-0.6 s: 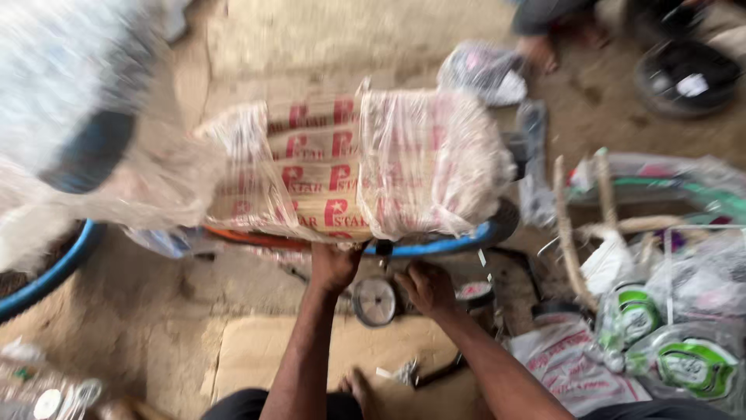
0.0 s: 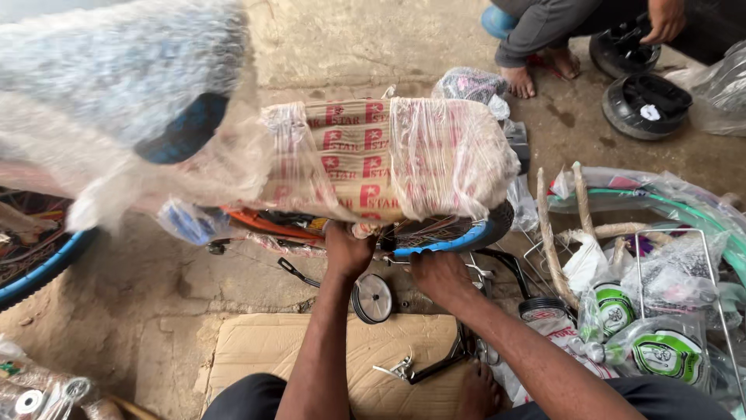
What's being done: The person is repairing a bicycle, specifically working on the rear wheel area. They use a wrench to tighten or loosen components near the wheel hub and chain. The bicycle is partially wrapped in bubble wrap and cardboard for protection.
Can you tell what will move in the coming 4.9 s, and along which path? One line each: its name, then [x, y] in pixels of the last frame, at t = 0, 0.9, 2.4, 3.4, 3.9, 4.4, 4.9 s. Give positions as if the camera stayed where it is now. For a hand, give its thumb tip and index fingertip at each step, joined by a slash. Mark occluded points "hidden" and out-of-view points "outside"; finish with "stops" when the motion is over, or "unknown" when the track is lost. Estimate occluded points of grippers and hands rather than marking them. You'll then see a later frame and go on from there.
metal wrench: [404, 262] [407, 270] [407, 274] [409, 272] [410, 271] [426, 279] hidden
left hand: [382, 223]/[374, 214] [377, 280]/[380, 252] [381, 265]/[386, 248] [373, 285]/[374, 262] [382, 266]/[383, 249] [379, 274]/[381, 262] [374, 295]/[376, 273]
right hand: [418, 267]/[424, 264] [406, 276]/[415, 268] [407, 281]/[418, 272] [403, 270]/[413, 255] [422, 278]/[434, 271] [449, 277]/[452, 281] [454, 277]/[447, 267]

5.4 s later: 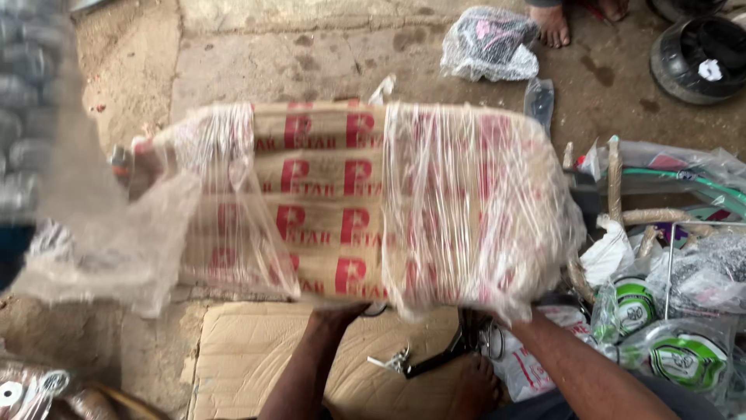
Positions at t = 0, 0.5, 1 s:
left hand: [378, 272]/[381, 247] [370, 270]/[372, 247] [382, 252]/[383, 234]
right hand: [450, 270]/[443, 248] [438, 281]/[428, 255] [425, 263]/[426, 255]

